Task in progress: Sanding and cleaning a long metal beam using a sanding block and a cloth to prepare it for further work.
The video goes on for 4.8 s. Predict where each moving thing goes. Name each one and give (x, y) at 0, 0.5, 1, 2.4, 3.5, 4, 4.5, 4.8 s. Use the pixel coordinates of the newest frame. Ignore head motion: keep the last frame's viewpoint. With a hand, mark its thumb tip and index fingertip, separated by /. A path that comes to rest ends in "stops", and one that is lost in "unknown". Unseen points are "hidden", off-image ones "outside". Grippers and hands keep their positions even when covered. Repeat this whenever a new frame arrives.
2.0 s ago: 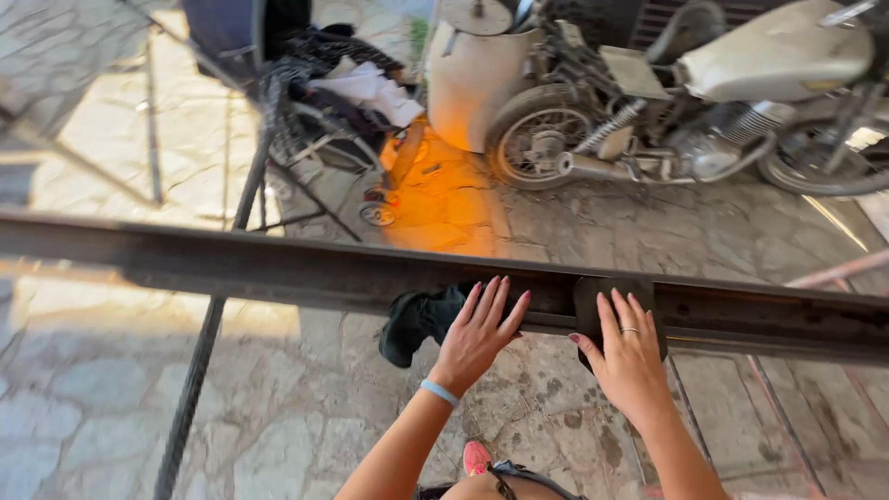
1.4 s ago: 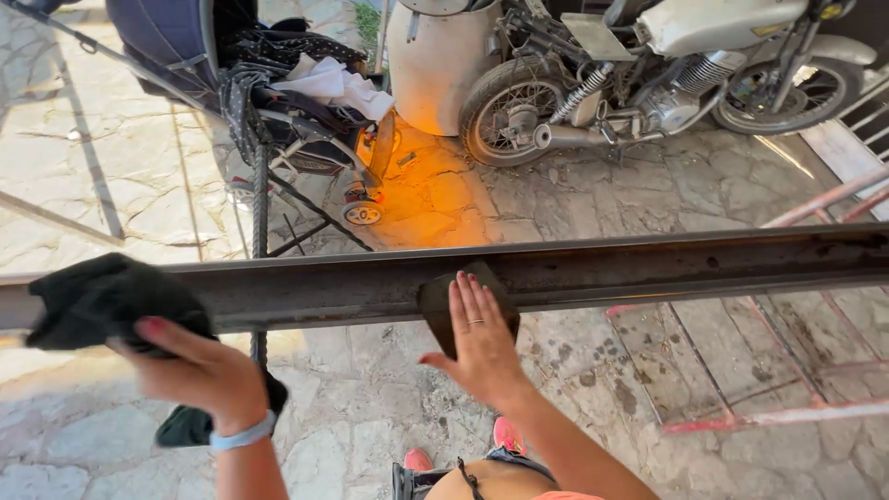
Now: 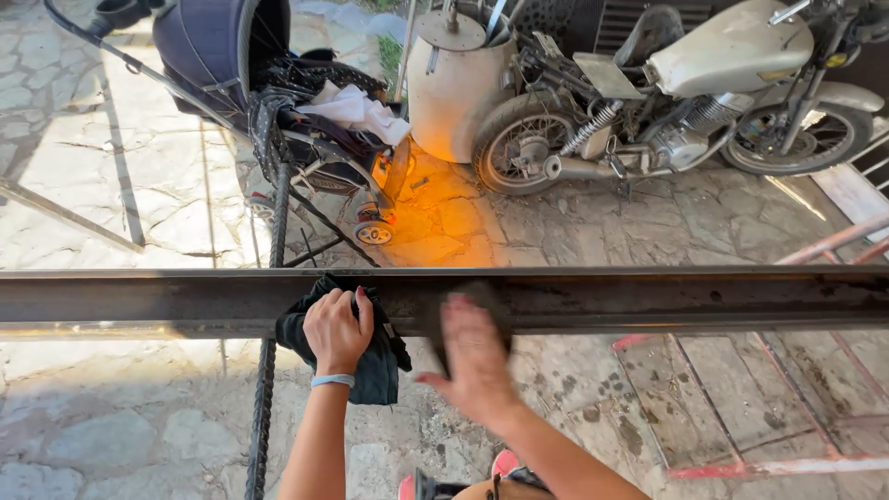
dark sandpaper sanding pad: (472, 324) (529, 323) (610, 326) (487, 328) (550, 320) (498, 326) (517, 332) (505, 331)
right hand: (409, 380)/(448, 304) (468, 361)/(513, 302) (550, 335)/(616, 304) (425, 368)/(463, 298) (486, 347)/(535, 291) (433, 372)/(478, 299) (462, 385)/(501, 310) (449, 387)/(488, 304)

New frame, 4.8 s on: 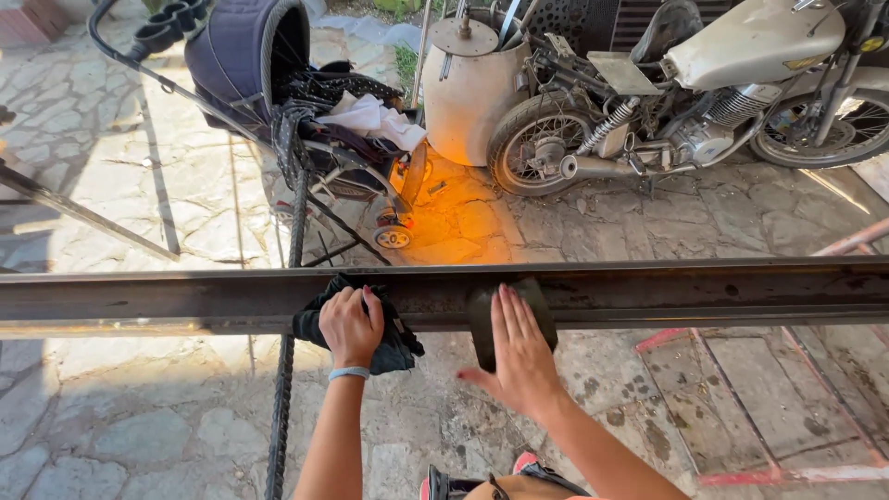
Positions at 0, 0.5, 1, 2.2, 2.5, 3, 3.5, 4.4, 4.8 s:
dark sandpaper sanding pad: (511, 322) (571, 316) (568, 308) (571, 312) (608, 305) (606, 317) (665, 311) (616, 306) (571, 309)
right hand: (457, 376)/(495, 296) (518, 356)/(560, 293) (511, 327)/(559, 272) (504, 353)/(550, 286) (547, 325)/(597, 275) (548, 351)/(594, 285) (601, 330)/(656, 282) (550, 323)/(600, 278) (501, 331)/(556, 280)

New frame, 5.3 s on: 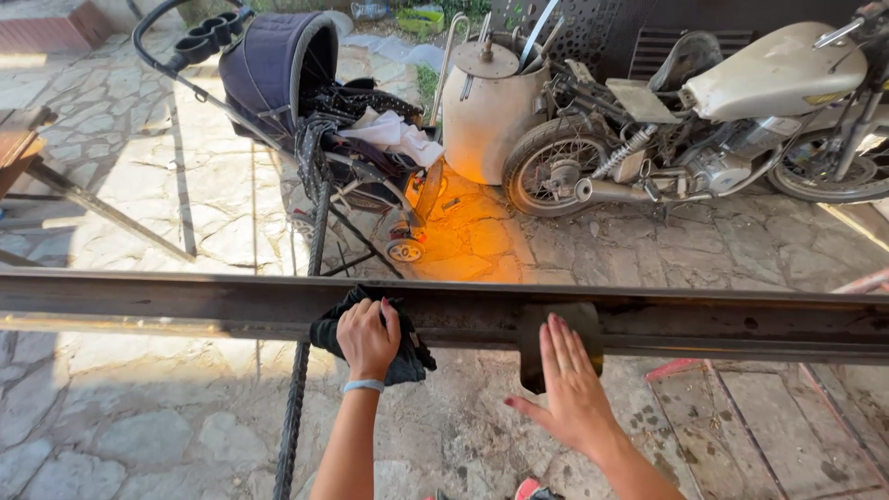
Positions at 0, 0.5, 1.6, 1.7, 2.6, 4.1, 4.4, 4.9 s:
dark sandpaper sanding pad: (560, 344) (548, 343) (533, 341) (528, 341) (496, 341) (523, 342) (541, 339) (531, 348)
right hand: (506, 399)/(544, 325) (491, 377)/(530, 310) (474, 378)/(515, 313) (464, 353)/(509, 298) (436, 393)/(472, 314) (461, 382)/(501, 309) (477, 358)/(520, 295) (471, 403)/(506, 324)

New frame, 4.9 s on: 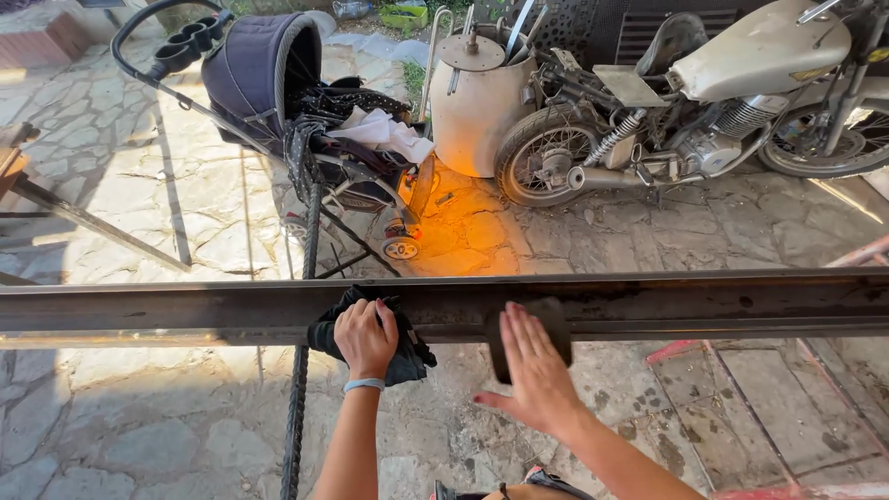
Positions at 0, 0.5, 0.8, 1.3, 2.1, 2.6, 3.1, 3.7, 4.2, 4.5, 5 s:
dark sandpaper sanding pad: (529, 337) (559, 327) (544, 338) (611, 326) (630, 328) (602, 325) (627, 331) (669, 322) (677, 328) (687, 325) (699, 332)
right hand: (473, 395)/(503, 314) (501, 375)/(540, 304) (489, 384)/(523, 313) (548, 347)/(598, 289) (565, 340)/(611, 286) (530, 343)/(578, 287) (566, 355)/(606, 297) (600, 318)/(653, 274) (604, 359)/(653, 293) (622, 337)/(664, 282) (629, 366)/(672, 300)

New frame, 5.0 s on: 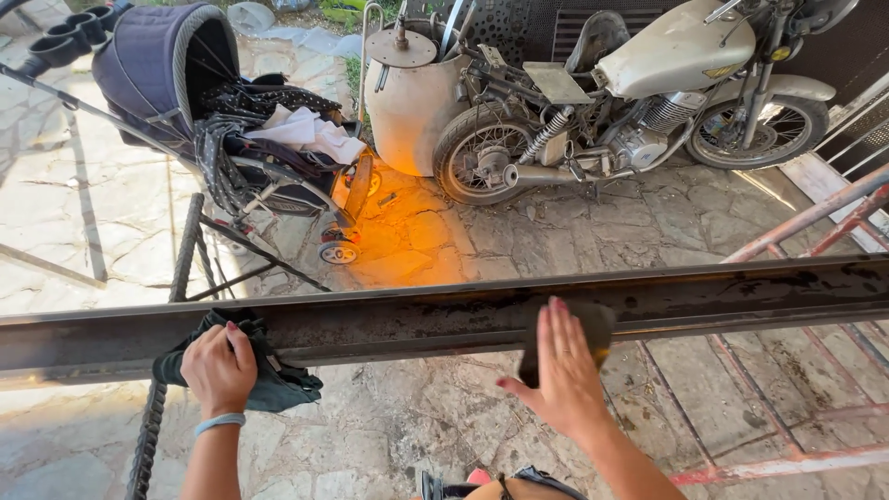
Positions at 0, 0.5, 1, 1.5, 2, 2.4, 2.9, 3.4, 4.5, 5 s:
dark sandpaper sanding pad: (567, 340) (619, 332) (532, 337) (454, 336) (342, 357) (338, 357) (323, 362) (378, 344) (345, 358) (366, 351)
left hand: (229, 326)/(233, 363) (231, 325)/(236, 360) (231, 325)/(239, 355) (230, 326)/(240, 351) (234, 324)/(239, 351) (233, 323)/(244, 348) (239, 324)/(244, 351) (243, 325)/(244, 352) stops
right hand: (500, 379)/(544, 307) (549, 342)/(606, 295) (459, 355)/(519, 303) (382, 337)/(442, 288) (269, 400)/(320, 322) (251, 381)/(317, 316) (260, 393)/(292, 334) (308, 365)/(371, 311) (270, 409)/(324, 330) (295, 397)/(349, 317)

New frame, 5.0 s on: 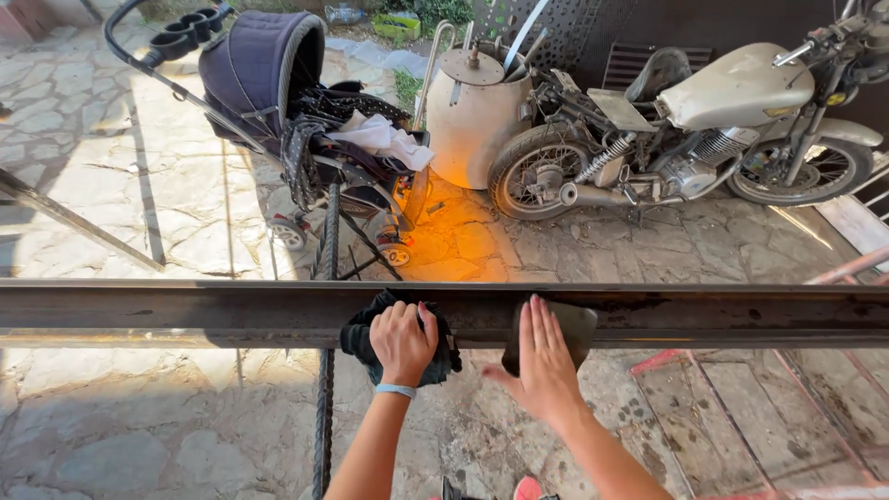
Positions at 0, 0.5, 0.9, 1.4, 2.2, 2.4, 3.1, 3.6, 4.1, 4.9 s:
dark sandpaper sanding pad: (549, 336) (542, 337) (534, 336) (534, 343) (567, 334) (613, 334) (615, 341) (654, 337) (663, 338) (653, 344)
right hand: (481, 373)/(525, 305) (473, 354)/(515, 293) (467, 366)/(507, 297) (471, 385)/(504, 311) (497, 368)/(537, 301) (539, 372)/(582, 310) (545, 390)/(587, 319) (584, 370)/(631, 309) (593, 356)/(638, 299) (588, 381)/(629, 315)

